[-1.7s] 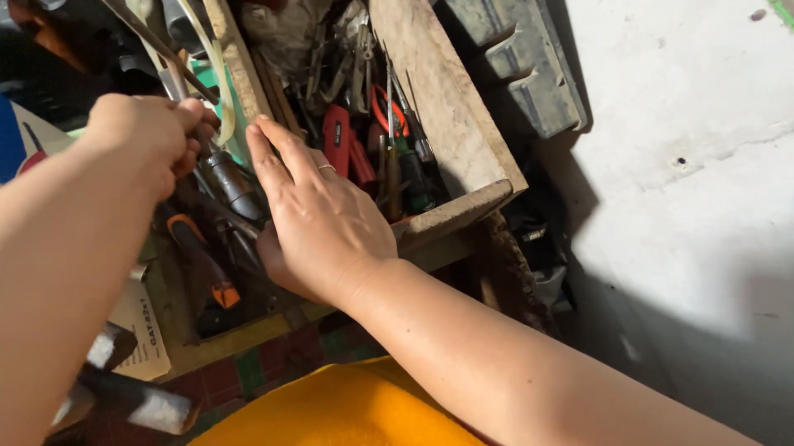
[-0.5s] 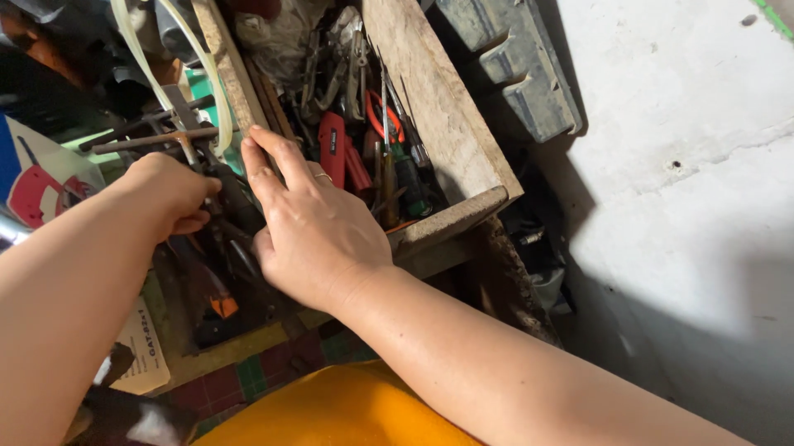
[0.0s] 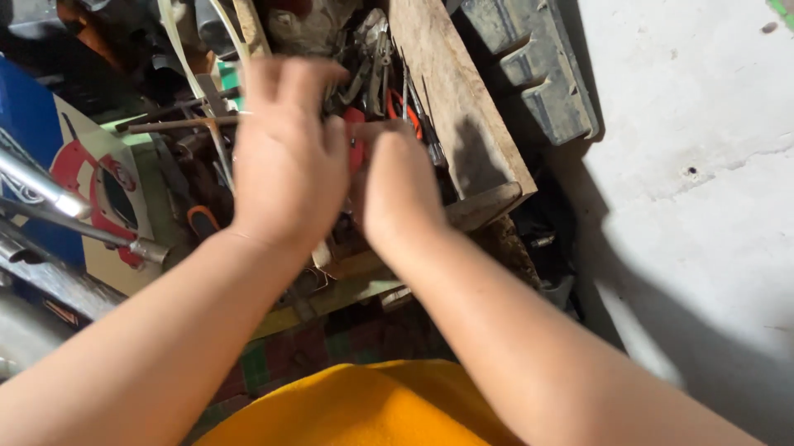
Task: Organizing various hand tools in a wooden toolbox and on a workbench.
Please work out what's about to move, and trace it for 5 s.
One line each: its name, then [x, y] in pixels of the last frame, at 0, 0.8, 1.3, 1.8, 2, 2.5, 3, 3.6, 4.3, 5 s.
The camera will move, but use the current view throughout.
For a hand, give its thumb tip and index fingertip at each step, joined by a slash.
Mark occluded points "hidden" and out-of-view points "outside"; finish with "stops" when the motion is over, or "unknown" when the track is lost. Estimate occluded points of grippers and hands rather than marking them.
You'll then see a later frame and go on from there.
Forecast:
green and black screwdriver: [415, 162] [399, 150] [398, 155] [386, 143] [395, 141] [276, 65] [186, 147] [208, 240] [190, 191] [190, 191]
red-handled pliers: [402, 109] [402, 109] [402, 109] [402, 109] [402, 109] [402, 109] [402, 109] [402, 109] [402, 109] [372, 106]
left hand: [326, 120]/[326, 76] [370, 183]/[362, 188] [372, 187]/[365, 190] [376, 185]/[372, 184] [379, 189]/[373, 189] [275, 80]/[318, 104] [197, 152]/[209, 156] [251, 164]/[258, 180] [346, 137]/[299, 61] [328, 140]/[284, 73]
right hand: [369, 143]/[348, 128] [399, 182]/[436, 139] [392, 189]/[416, 178] [386, 158]/[423, 153] [399, 125]/[431, 147] [305, 106]/[320, 78] [297, 194]/[273, 132] [291, 202]/[281, 132] [374, 143]/[381, 131] [371, 134]/[384, 127]

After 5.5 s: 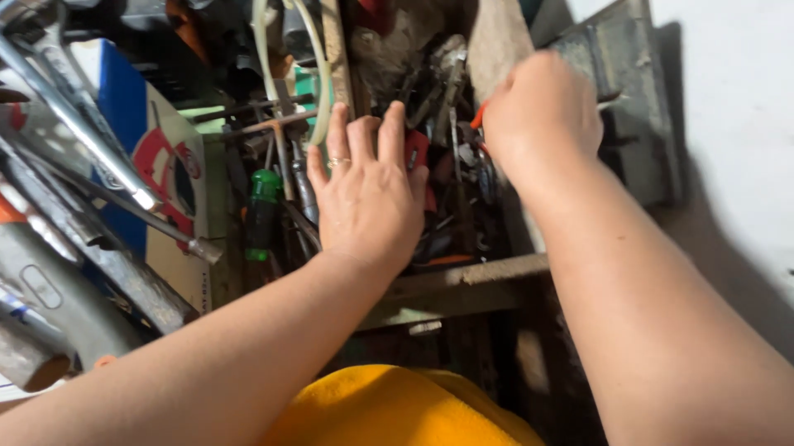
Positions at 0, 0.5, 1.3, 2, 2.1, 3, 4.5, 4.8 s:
red-handled pliers: [481, 116] [405, 130] [239, 160] [282, 180] [283, 180] [277, 177] [201, 193] [208, 193]
amber-handled screwdriver: [460, 192] [460, 192] [486, 159] [486, 149] [485, 147] [482, 141] [238, 177] [244, 176]
left hand: [419, 171]/[391, 104] [375, 116]/[349, 74] [275, 147]/[286, 161] [311, 177]/[320, 177] [313, 180]/[322, 182] [311, 167]/[328, 176] [255, 163]/[270, 183] [256, 171]/[272, 182]

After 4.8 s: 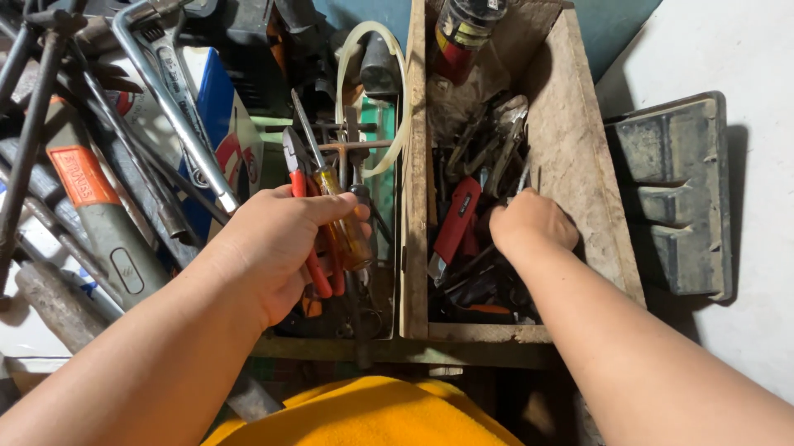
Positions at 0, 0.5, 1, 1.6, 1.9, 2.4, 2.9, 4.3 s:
red-handled pliers: [303, 202] [302, 219] [297, 214] [295, 220] [319, 195] [326, 165] hidden [326, 204]
amber-handled screwdriver: [333, 192] [330, 203] [326, 198] [323, 199] [336, 187] [362, 196] [362, 196] hidden
pair of thin screwdrivers with red and dark handles: [524, 188] [521, 194] [516, 166] [474, 127] hidden hidden hidden hidden
left hand: [345, 190]/[354, 203] [341, 199]/[346, 212] [338, 197]/[345, 210] [334, 211]/[341, 215] [352, 203]/[356, 208] [352, 223]/[297, 164] [329, 213]/[310, 151] [89, 234]/[76, 176]
right hand: [507, 214]/[526, 210] [490, 195]/[519, 210] [513, 157]/[516, 175] [447, 157]/[477, 131] [419, 184]/[444, 141] [425, 225]/[448, 148] [424, 234]/[453, 157] [427, 232]/[440, 163]

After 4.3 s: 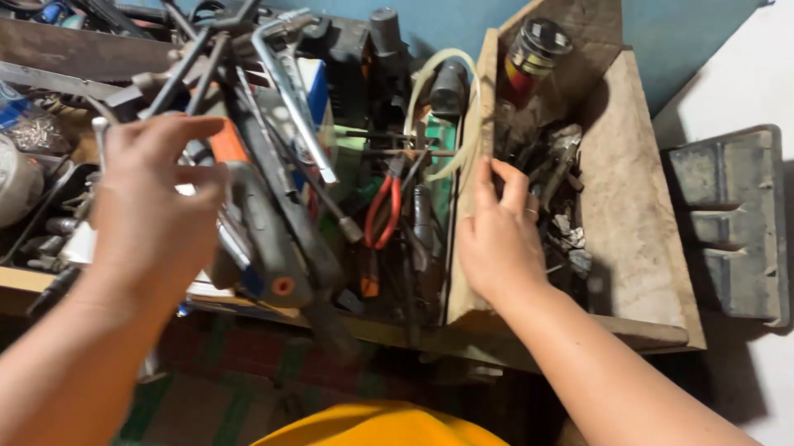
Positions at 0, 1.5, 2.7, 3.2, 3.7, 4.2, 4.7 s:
pair of thin screwdrivers with red and dark handles: hidden hidden hidden [488, 159] [522, 156] [398, 141] [385, 168]
left hand: [221, 170]/[221, 129] [158, 180]/[145, 162] [437, 260]/[449, 234] [383, 273]/[387, 261] [382, 248]/[391, 244] [344, 213]/[359, 205] [304, 218]/[321, 209]
right hand: [470, 217]/[486, 158] [198, 256]/[177, 196] [518, 213]/[528, 206] [493, 183]/[506, 187] [518, 159]/[520, 185] [390, 148]/[405, 155] [362, 206]/[409, 178]

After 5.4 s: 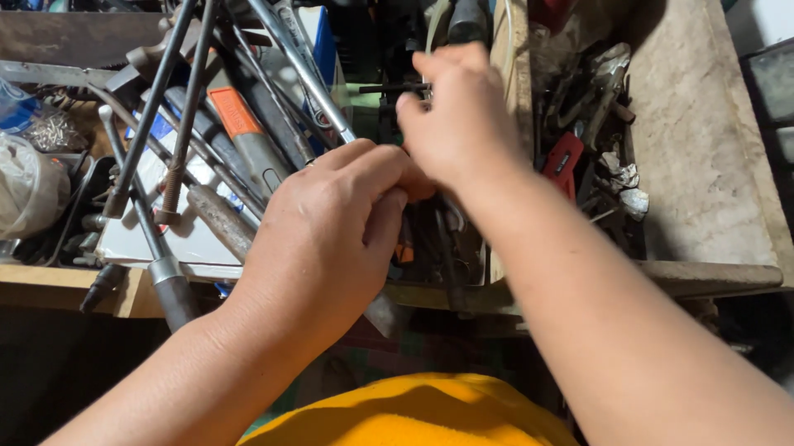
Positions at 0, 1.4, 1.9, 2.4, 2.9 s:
screwdriver with chunky red handle: [568, 186] [554, 186] [582, 172] [575, 135] [465, 157]
left hand: [397, 198]/[410, 186] [437, 214]/[449, 209] [490, 220]/[500, 214] [520, 133]/[532, 171] [458, 152]/[470, 181]
right hand: [412, 101]/[431, 58] [589, 200]/[590, 203] [581, 158]/[588, 181] [592, 136]/[570, 158] [473, 163]/[458, 186]

